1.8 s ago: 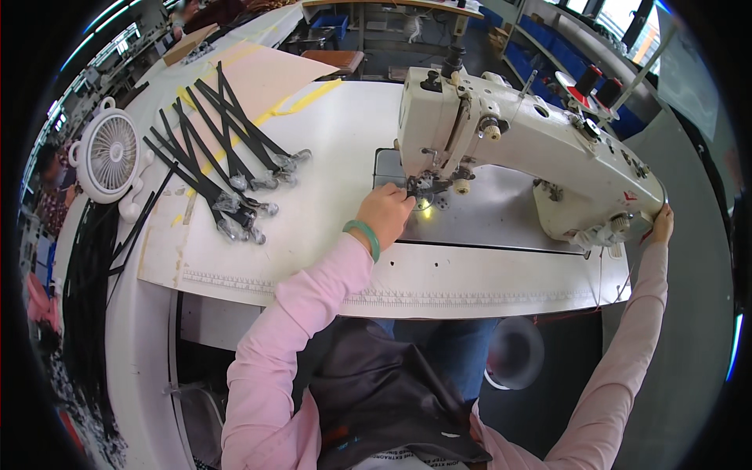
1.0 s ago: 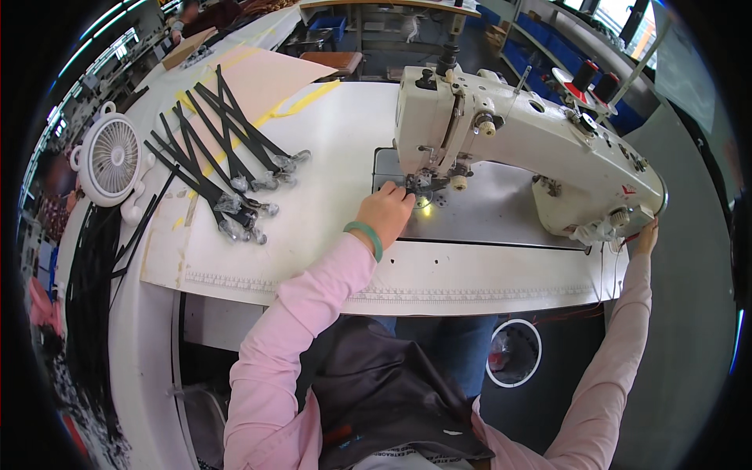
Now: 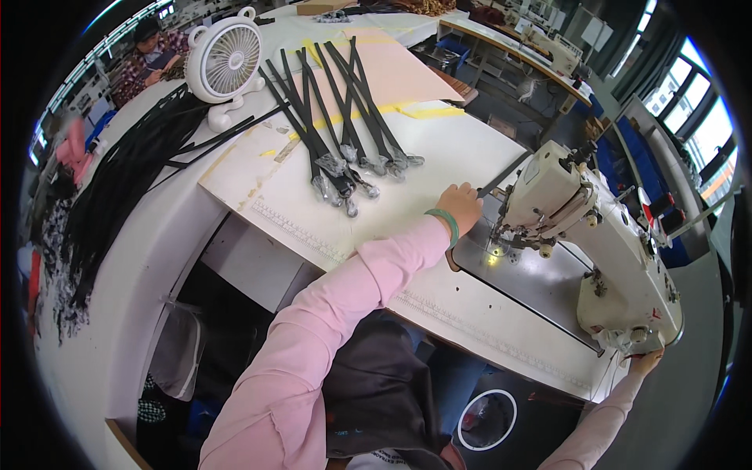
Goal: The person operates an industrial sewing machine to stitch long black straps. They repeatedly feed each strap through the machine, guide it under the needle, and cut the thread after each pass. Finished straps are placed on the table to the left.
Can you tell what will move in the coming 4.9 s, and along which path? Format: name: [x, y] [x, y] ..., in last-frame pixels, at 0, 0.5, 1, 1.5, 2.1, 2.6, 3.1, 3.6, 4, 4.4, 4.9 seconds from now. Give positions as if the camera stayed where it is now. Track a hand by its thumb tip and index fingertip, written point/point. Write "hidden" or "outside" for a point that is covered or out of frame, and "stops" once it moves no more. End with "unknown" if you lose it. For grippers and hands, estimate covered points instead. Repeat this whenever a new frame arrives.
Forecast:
black strap with wrapped clasp: hidden hidden [299, 123] [328, 120] [420, 303] [428, 289] [453, 297] [443, 309] [429, 292] [431, 297] [437, 306]
left hand: [464, 212]/[475, 203] [365, 230]/[369, 225] [322, 180]/[329, 175] [387, 194]/[396, 187] [446, 211]/[451, 216] [438, 202]/[440, 194] [466, 262]/[476, 237] [475, 264]/[478, 251] [465, 256]/[477, 243] [472, 255]/[485, 246] [473, 257]/[487, 249]
right hand: [666, 348]/[661, 340] [604, 348]/[592, 343] [499, 332]/[497, 333] [490, 331]/[491, 328] [387, 385]/[383, 379] [394, 371]/[370, 361] [418, 359]/[393, 358] [664, 360]/[665, 353] [682, 322]/[679, 323] [683, 311]/[679, 314] [671, 345]/[665, 341]

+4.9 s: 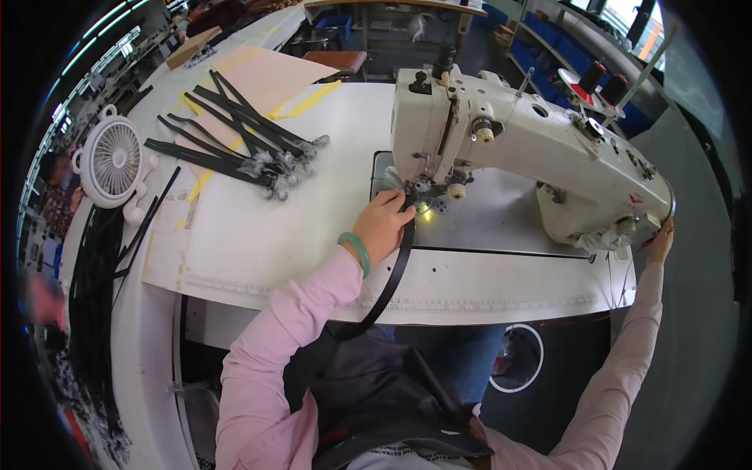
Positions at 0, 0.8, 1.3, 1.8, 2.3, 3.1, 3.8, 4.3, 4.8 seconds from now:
black strap with wrapped clasp: [390, 288] [393, 293] [399, 289] [390, 287] [385, 291] [391, 288] [392, 290] [392, 290] [407, 297]
left hand: [405, 223]/[415, 209] [403, 225]/[413, 206] [410, 222]/[418, 204] [404, 223]/[413, 208] [395, 224]/[406, 212] [400, 216]/[415, 205] [402, 220]/[406, 211] [395, 223]/[406, 208] [398, 233]/[408, 225]
right hand: [672, 217]/[664, 215] [675, 212]/[669, 210] [664, 232]/[660, 230] [676, 199]/[673, 201] [667, 217]/[663, 213] [683, 196]/[679, 199] [676, 212]/[667, 209] [667, 218]/[660, 214] [602, 230]/[598, 222]

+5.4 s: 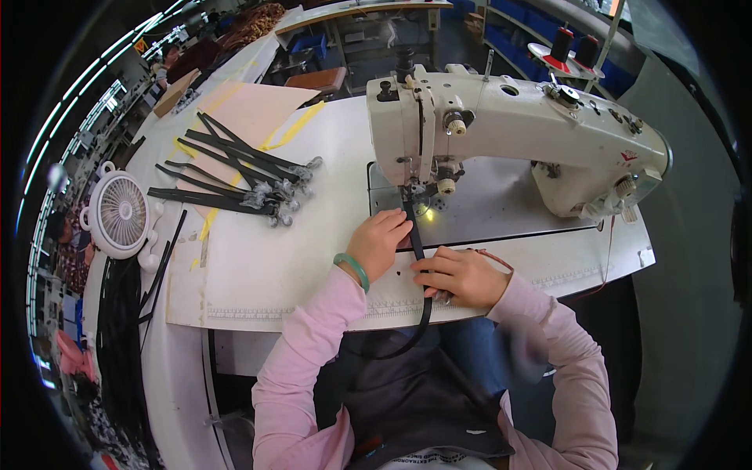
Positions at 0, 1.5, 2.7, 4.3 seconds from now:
black strap with wrapped clasp: hidden [344, 159] [190, 161] [150, 293]
black strap with wrapped clasp: [427, 308] [422, 290] [428, 308] [426, 296]
metal thread snips: [444, 297] [383, 200] [441, 295] [441, 303]
left hand: [395, 237]/[407, 224] [367, 230]/[363, 205] [116, 278]/[115, 260] [412, 247]/[411, 222]
right hand: [434, 294]/[424, 280] [404, 214]/[405, 203] [433, 286]/[421, 274] [434, 293]/[426, 282]

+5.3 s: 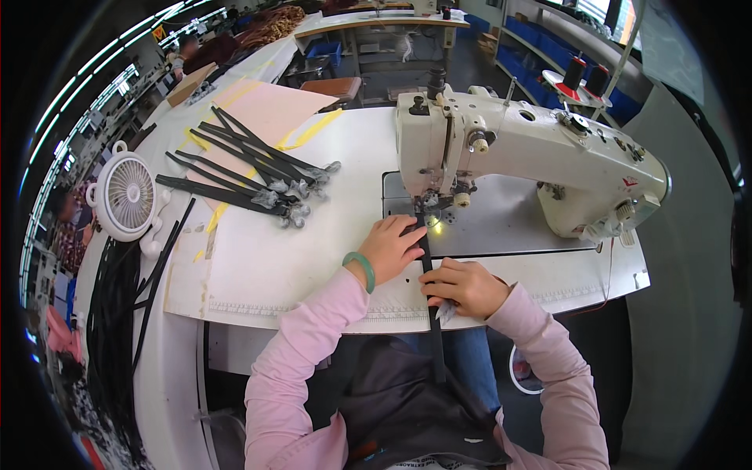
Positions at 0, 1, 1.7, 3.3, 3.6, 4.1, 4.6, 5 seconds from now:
black strap with wrapped clasp: [430, 288] [425, 247] [421, 222] [412, 150] [401, 156] [350, 163] [346, 156] [347, 158]
metal thread snips: [445, 310] [448, 310] [446, 311] [685, 175] hidden hidden hidden hidden
left hand: [419, 252]/[423, 230] [420, 254]/[424, 229] [422, 262]/[420, 232] [423, 198]/[427, 193] [409, 201]/[414, 193] [409, 217]/[401, 216] stops
right hand: [442, 302]/[432, 288] [438, 302]/[431, 289] [435, 301]/[431, 288] [685, 171]/[691, 171] [669, 183]/[663, 188] [663, 197]/[655, 196] [665, 184]/[659, 188] [666, 186]/[657, 192]

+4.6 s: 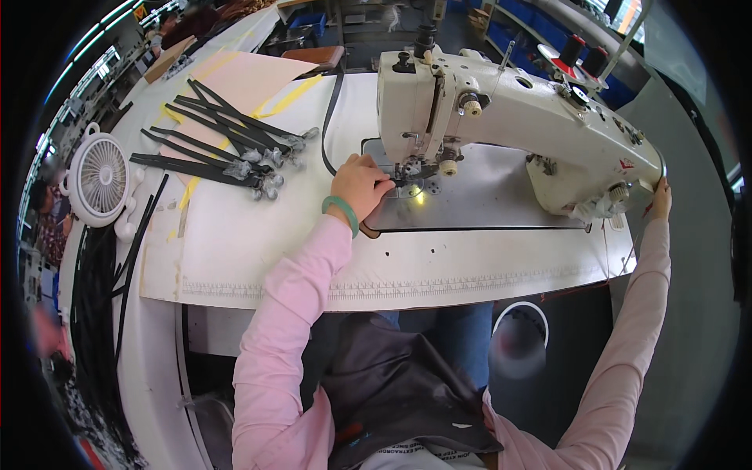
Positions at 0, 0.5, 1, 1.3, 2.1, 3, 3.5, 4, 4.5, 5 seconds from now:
black strap with wrapped clasp: [327, 121] [328, 123] [334, 123] [325, 126] [356, 172] [373, 306] [423, 308] [418, 281] [415, 243] [412, 234]
metal thread snips: hidden hidden hidden hidden [632, 226] [428, 260] [429, 294] [431, 303] [429, 283] [430, 281]
left hand: [389, 184]/[384, 182] [391, 183]/[386, 180] [392, 181]/[388, 178] [390, 180]/[384, 177] [419, 235]/[411, 231] [420, 330]/[420, 322] [425, 387]/[430, 376] [416, 368]/[404, 355] [402, 235]/[406, 212] [402, 229]/[403, 212]
right hand: [662, 175]/[654, 178] [662, 176]/[653, 181] [668, 168]/[664, 171] [663, 177]/[655, 181] [631, 209]/[619, 207] [425, 256]/[415, 246] [424, 281]/[420, 273] [425, 292]/[423, 283] [425, 274]/[415, 265] [422, 273]/[413, 261]

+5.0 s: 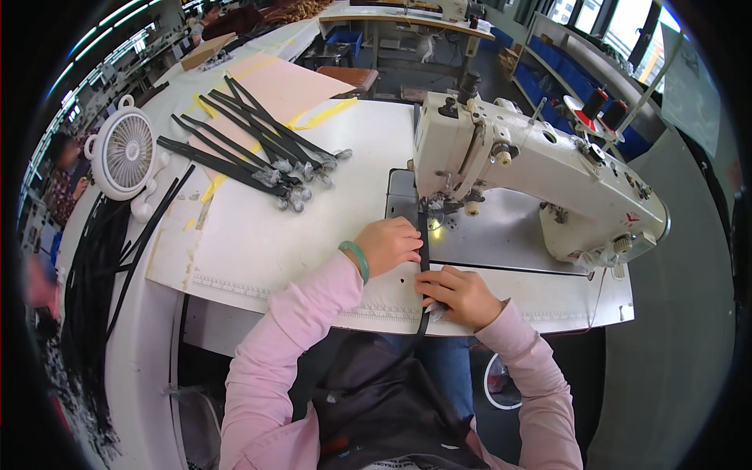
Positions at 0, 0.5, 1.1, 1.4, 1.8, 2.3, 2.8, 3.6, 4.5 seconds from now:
black strap with wrapped clasp: [424, 264] [425, 249] [423, 216] [422, 207] [420, 197] [419, 209] [423, 228] [421, 210] [412, 212]
metal thread snips: [436, 310] [438, 307] [438, 305] [438, 306] [440, 306] [437, 313] [442, 301] [504, 286] hidden
sewing machine handwheel: [666, 224] [666, 224] [666, 224] [666, 224] [666, 224] [666, 224] [666, 224] [666, 224] [653, 216]
left hand: [415, 258]/[417, 242] [419, 260]/[420, 244] [423, 261]/[424, 235] [423, 261]/[424, 235] [423, 261]/[424, 236] [419, 261]/[420, 236] [415, 256]/[417, 238] [418, 238]/[422, 223] [409, 236]/[417, 226]
right hand: [429, 302]/[423, 289] [435, 302]/[424, 292] [437, 300]/[426, 291] [436, 299]/[427, 292] [434, 299]/[426, 291] [433, 302]/[425, 291] [450, 296]/[429, 279] [510, 266]/[506, 247] [656, 240]/[650, 237]

